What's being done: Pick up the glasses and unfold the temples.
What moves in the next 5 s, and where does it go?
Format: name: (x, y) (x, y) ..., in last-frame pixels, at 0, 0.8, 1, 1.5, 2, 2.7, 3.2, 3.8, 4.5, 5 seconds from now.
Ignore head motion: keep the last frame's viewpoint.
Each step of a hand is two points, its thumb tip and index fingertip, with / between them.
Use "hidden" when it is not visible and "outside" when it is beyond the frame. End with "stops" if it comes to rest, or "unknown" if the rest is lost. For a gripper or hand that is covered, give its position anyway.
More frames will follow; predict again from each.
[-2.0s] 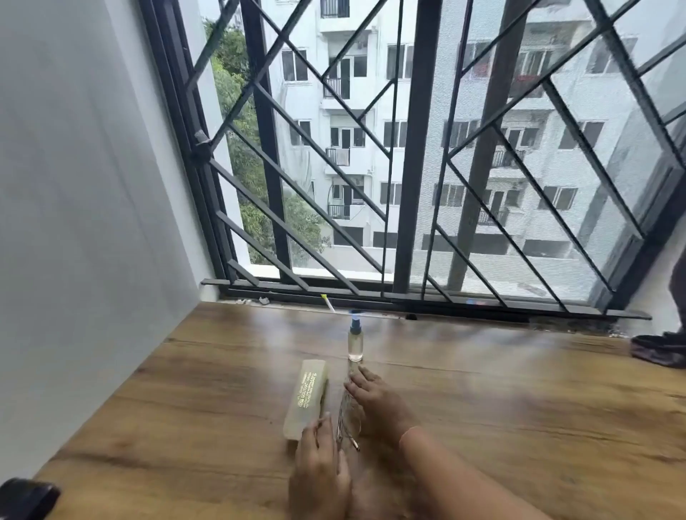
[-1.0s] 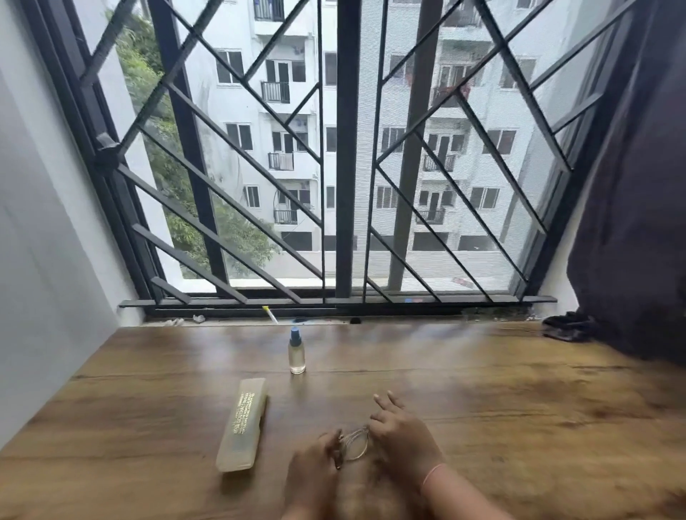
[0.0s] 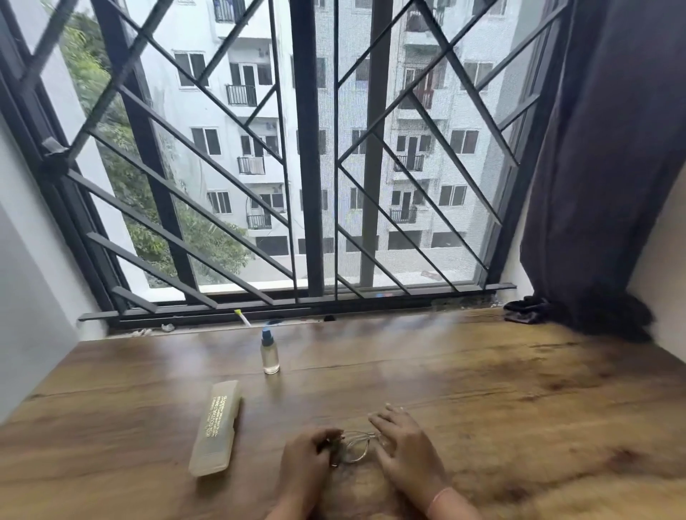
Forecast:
clear-framed eyeglasses: (358, 444) (361, 436) (361, 428) (371, 397) (385, 406) (360, 405) (356, 397) (352, 392) (355, 385) (370, 387)
left hand: (330, 446)/(340, 429) (337, 439)/(348, 425) (339, 426)/(348, 404) (354, 386)/(363, 355) (354, 415)/(359, 395) (317, 403)/(328, 400) (313, 380)/(319, 371) (302, 379)/(304, 366) (304, 375)/(306, 361) (313, 388)/(309, 374)
right hand: (376, 451)/(365, 427) (377, 444)/(372, 424) (377, 433)/(366, 433) (370, 414)/(371, 400) (375, 420)/(382, 404) (400, 398)/(384, 386) (394, 397)/(387, 378) (391, 390)/(385, 369) (392, 377)/(397, 373) (395, 371)/(393, 364)

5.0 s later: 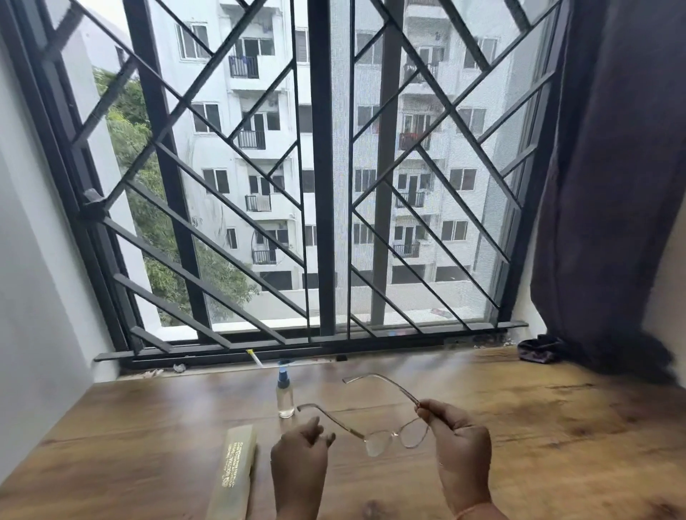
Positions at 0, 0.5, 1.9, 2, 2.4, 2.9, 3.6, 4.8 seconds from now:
clear-framed eyeglasses: (392, 431) (401, 417) (385, 384) (380, 383) (375, 384) (383, 392) (384, 400) (377, 460)
left hand: (333, 432)/(329, 417) (393, 391)/(397, 390) (329, 368)/(334, 353) (321, 371)/(326, 353) (315, 377)/(321, 361) (333, 390)/(332, 366) (339, 393)/(335, 367) (334, 457)/(335, 455)
right hand: (416, 414)/(416, 407) (410, 395)/(402, 394) (414, 390)/(415, 361) (418, 394)/(420, 362) (420, 397)/(421, 368) (423, 395)/(425, 380) (428, 399)/(431, 389) (420, 449)/(415, 439)

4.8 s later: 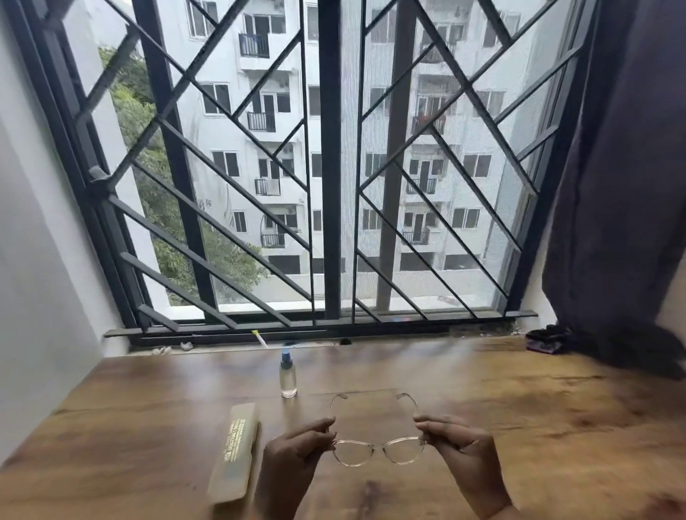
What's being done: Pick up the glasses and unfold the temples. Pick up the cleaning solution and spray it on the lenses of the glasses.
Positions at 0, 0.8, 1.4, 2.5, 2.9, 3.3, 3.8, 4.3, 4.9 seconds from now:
clear-framed eyeglasses: (377, 446) (376, 488) (375, 495) stops
small spray bottle with blue nozzle: (287, 375) (287, 375) (287, 375) (287, 375) (287, 375) (287, 375) (282, 370) (308, 373) (429, 390)
left hand: (334, 442)/(335, 439) (334, 474)/(335, 470) (329, 494)/(334, 493) (310, 475)/(323, 451) (273, 402)/(269, 375) (277, 397)/(268, 374) (281, 399)/(280, 372) (307, 396)/(314, 371) (419, 420)/(435, 397)
right hand: (421, 437)/(416, 427) (422, 481)/(408, 461) (427, 489)/(407, 470) (436, 469)/(418, 441) (364, 403)/(357, 379) (303, 383)/(304, 360) (294, 389)/(284, 373) (324, 396)/(307, 378) (444, 418)/(427, 392)

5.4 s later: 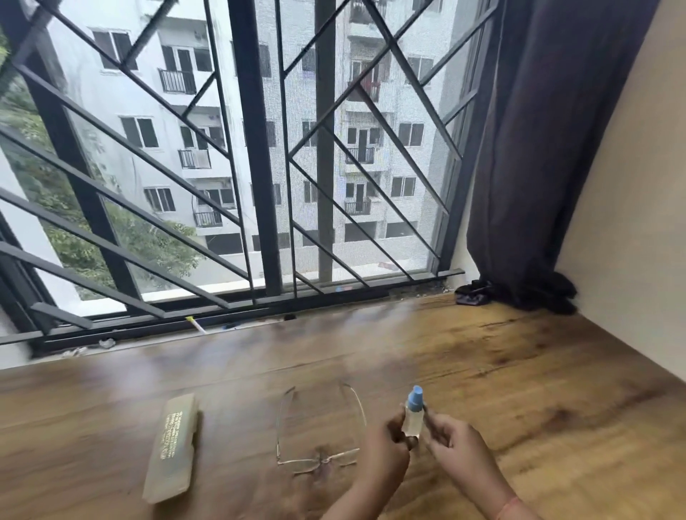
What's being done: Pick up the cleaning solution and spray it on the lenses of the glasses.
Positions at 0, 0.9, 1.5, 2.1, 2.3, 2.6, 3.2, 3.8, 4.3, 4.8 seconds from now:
clear-framed eyeglasses: (322, 455) (322, 455) (322, 455) (322, 455) (323, 453) (323, 451) (321, 357) (324, 332) (320, 320) (317, 321)
small spray bottle with blue nozzle: (414, 413) (413, 424) (414, 427) (414, 427) (414, 427) (414, 427) (414, 427) (414, 427) (414, 427) (413, 396)
left hand: (412, 442)/(431, 423) (404, 454)/(426, 425) (280, 456)/(305, 420) (259, 480)/(286, 457) (267, 473)/(287, 456) (272, 456)/(286, 453) (269, 368)/(272, 355) (267, 330)/(273, 321) (267, 319)/(270, 308) (265, 321)/(268, 310)
right hand: (424, 436)/(409, 425) (410, 445)/(413, 411) (421, 439)/(424, 393) (394, 449)/(365, 419) (388, 447)/(361, 427) (370, 433)/(359, 432) (375, 351)/(358, 341) (376, 325)/(360, 307) (419, 398)/(415, 359) (390, 410)/(399, 379)

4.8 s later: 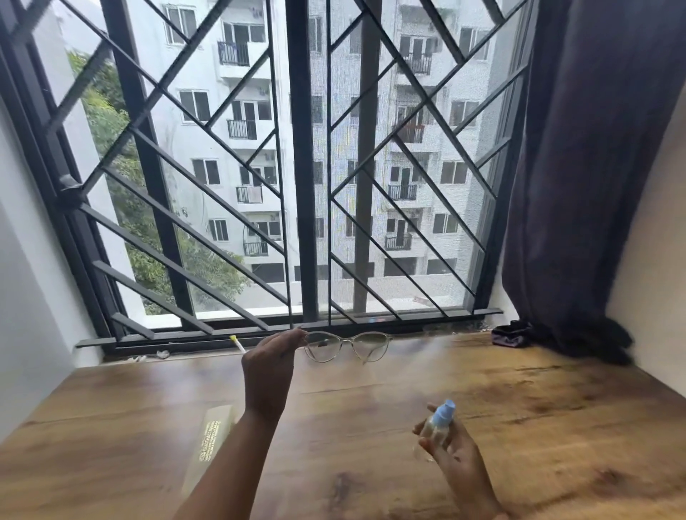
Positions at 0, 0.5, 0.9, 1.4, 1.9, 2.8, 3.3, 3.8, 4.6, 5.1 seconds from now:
clear-framed eyeglasses: (346, 345) (343, 340) (340, 338) (339, 341) (338, 342) (340, 314) stops
small spray bottle with blue nozzle: (436, 429) (435, 336) (445, 348) (453, 356) (435, 365) (349, 342) (345, 344) (379, 337) (381, 345) (386, 349)
left hand: (299, 340)/(303, 331) (296, 336)/(300, 328) (295, 336)/(297, 327) (293, 338)/(297, 330) (290, 338)/(295, 329) (299, 310)/(304, 302) (301, 307)/(305, 303) (292, 309)/(298, 304) (290, 314)/(295, 304) (289, 311)/(289, 296)
right hand: (414, 442)/(424, 412) (429, 342)/(421, 316) (453, 345)/(427, 323) (442, 336)/(419, 340) (430, 358)/(434, 293) (351, 355)/(345, 298) (347, 347)/(339, 304) (377, 346)/(383, 291) (386, 363)/(382, 309) (387, 355)/(388, 309)

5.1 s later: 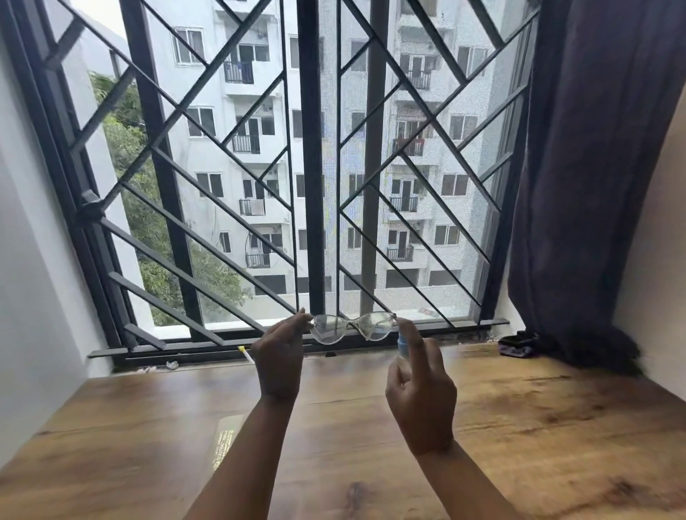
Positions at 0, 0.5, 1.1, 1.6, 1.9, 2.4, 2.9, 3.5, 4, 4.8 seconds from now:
clear-framed eyeglasses: (352, 326) (352, 330) (349, 339) (351, 342) (351, 343) (351, 343) (350, 343) (355, 348) (356, 361) (362, 442)
small spray bottle with blue nozzle: (403, 356) (418, 367) (451, 435) (465, 459) (467, 463) stops
left hand: (304, 321)/(305, 306) (304, 327)/(308, 318) (304, 331)/(305, 324) (305, 336)/(307, 328) (304, 341)/(307, 329) (304, 340)/(306, 330) (303, 338)/(305, 329) (309, 339)/(312, 332) (310, 354)/(311, 346) (312, 441)/(320, 428)
right hand: (401, 363)/(402, 318) (403, 369)/(418, 333) (433, 445)/(441, 416) (454, 468)/(453, 439) (457, 476)/(453, 446) (457, 474)/(454, 440) (442, 460)/(462, 417) (402, 352)/(399, 329) (401, 362)/(395, 347) (406, 441)/(395, 427)

